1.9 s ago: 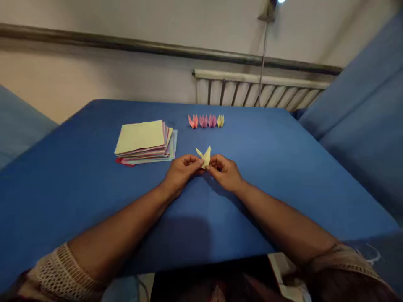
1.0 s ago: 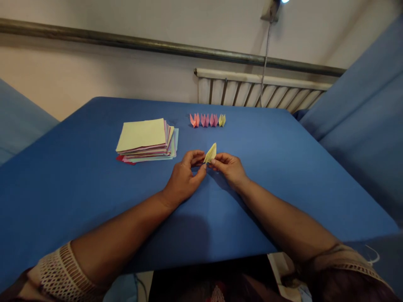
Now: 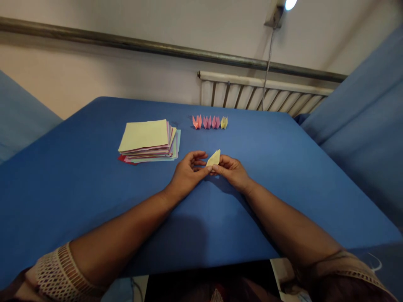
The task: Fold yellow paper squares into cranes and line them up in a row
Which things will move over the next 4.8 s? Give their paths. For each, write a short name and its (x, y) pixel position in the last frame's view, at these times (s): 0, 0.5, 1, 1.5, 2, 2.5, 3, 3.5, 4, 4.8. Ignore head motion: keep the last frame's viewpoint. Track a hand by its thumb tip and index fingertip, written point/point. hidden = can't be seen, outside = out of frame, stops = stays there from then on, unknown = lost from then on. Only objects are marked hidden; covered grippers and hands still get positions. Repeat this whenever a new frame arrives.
left hand: (214, 169)/(206, 156) (213, 168)/(207, 171) (211, 165)/(203, 166) (212, 164)/(208, 164) (217, 167)/(213, 167) (216, 168)/(213, 171) (216, 167)/(212, 166) (218, 167)/(213, 167) (212, 167)/(210, 169) (203, 167)/(205, 157)
right hand: (211, 167)/(211, 167) (210, 165)/(213, 169) (208, 169)/(211, 169) (205, 170)/(211, 174) (216, 161)/(215, 161) (216, 162)/(215, 164) (219, 159)/(219, 162) (214, 163)/(215, 166) (218, 163)/(217, 160) (215, 165)/(214, 167)

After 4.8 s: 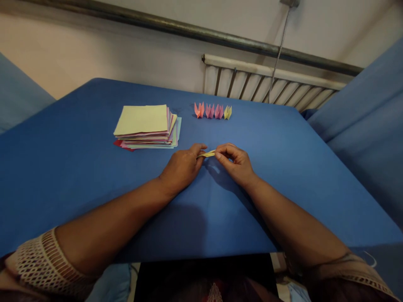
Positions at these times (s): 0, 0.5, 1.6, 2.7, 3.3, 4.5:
left hand: (203, 157)/(206, 146) (204, 162)/(208, 158) (202, 160)/(206, 156) (201, 160)/(207, 154) (202, 161)/(206, 157) (203, 157)/(206, 152)

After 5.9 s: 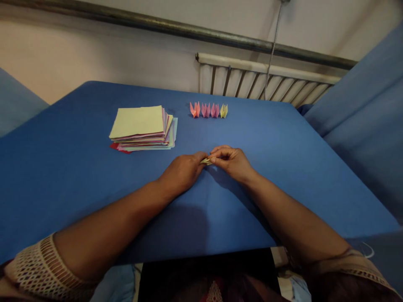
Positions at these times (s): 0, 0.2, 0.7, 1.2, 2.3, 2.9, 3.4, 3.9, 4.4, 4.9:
yellow paper crane: (206, 161) (207, 164) (209, 166) (212, 170) (207, 162) (203, 155) (202, 152) (203, 152) (201, 152) (197, 152)
left hand: (205, 165)/(207, 161) (208, 166)/(210, 164) (219, 170)/(212, 168) (220, 172)/(214, 171) (216, 162)/(215, 162) (210, 153)/(209, 155) (210, 150)/(211, 153) (210, 151)/(213, 154) (208, 151)/(212, 153) (204, 151)/(205, 151)
right hand: (209, 160)/(209, 161) (210, 160)/(211, 163) (207, 161)/(208, 160) (208, 157)/(212, 162) (207, 158)/(211, 162) (209, 152)/(214, 156) (203, 158)/(209, 166) (196, 164)/(201, 169) (196, 163)/(200, 168) (200, 159)/(202, 165)

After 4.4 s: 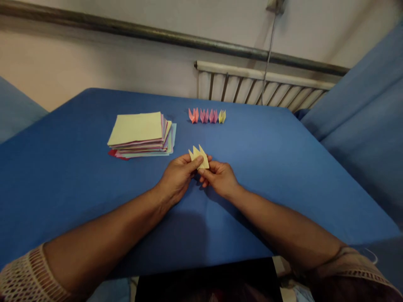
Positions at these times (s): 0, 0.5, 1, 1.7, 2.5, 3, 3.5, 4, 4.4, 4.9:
left hand: (207, 158)/(211, 159) (203, 157)/(203, 157) (201, 157)/(202, 156) (203, 156)/(203, 156) (210, 161)/(211, 161) (211, 162)/(211, 164) (214, 164)/(212, 167) (214, 163)/(211, 169) (211, 162)/(209, 163) (211, 163)/(209, 165)
right hand: (195, 169)/(199, 175) (199, 165)/(201, 172) (202, 166)/(200, 172) (202, 168)/(200, 174) (209, 158)/(210, 159) (211, 162)/(209, 153) (213, 164)/(208, 162) (212, 164)/(209, 164) stops

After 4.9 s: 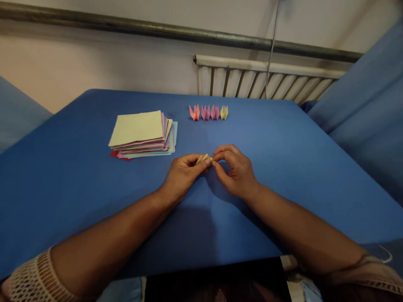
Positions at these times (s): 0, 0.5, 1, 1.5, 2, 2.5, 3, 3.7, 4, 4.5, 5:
left hand: (214, 161)/(212, 163) (212, 160)/(210, 163) (211, 156)/(208, 159) (212, 158)/(211, 158) (211, 157)/(210, 156) (209, 157)/(207, 153) (211, 159)/(213, 157) (212, 160)/(212, 157) (212, 162)/(213, 159) (211, 159)/(211, 156) (208, 156)/(206, 156)
right hand: (216, 163)/(213, 164) (216, 162)/(214, 165) (211, 164)/(211, 162) (209, 161)/(212, 166) (212, 160)/(213, 163) (211, 159)/(209, 168) (214, 157)/(215, 162) (212, 158)/(215, 161) (213, 161)/(216, 161) (212, 159)/(215, 160) (207, 163)/(212, 160)

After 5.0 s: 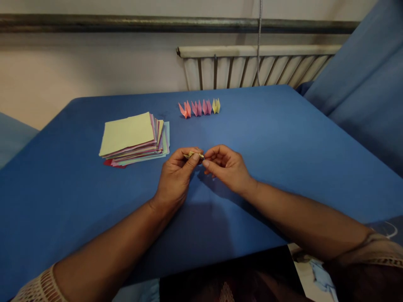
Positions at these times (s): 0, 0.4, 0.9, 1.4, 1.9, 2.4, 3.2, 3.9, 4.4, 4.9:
yellow paper crane: (195, 156) (196, 157) (197, 158) (197, 158) (195, 157) (196, 157) (197, 160) (200, 158) (203, 161) (204, 160)
left hand: (201, 155)/(199, 156) (204, 157)/(201, 157) (203, 156)/(203, 159) (204, 156)/(203, 156) (203, 155)/(202, 158) (204, 156)/(202, 161) (205, 157)/(202, 162) (206, 158)/(202, 158) (210, 160)/(207, 160) (210, 160)/(206, 162)
right hand: (201, 162)/(206, 158) (205, 161)/(204, 162) (205, 161)/(204, 163) (208, 160)/(206, 163) (203, 163)/(204, 163) (203, 164)/(204, 163) (204, 164)/(204, 166) (206, 156)/(208, 160) stops

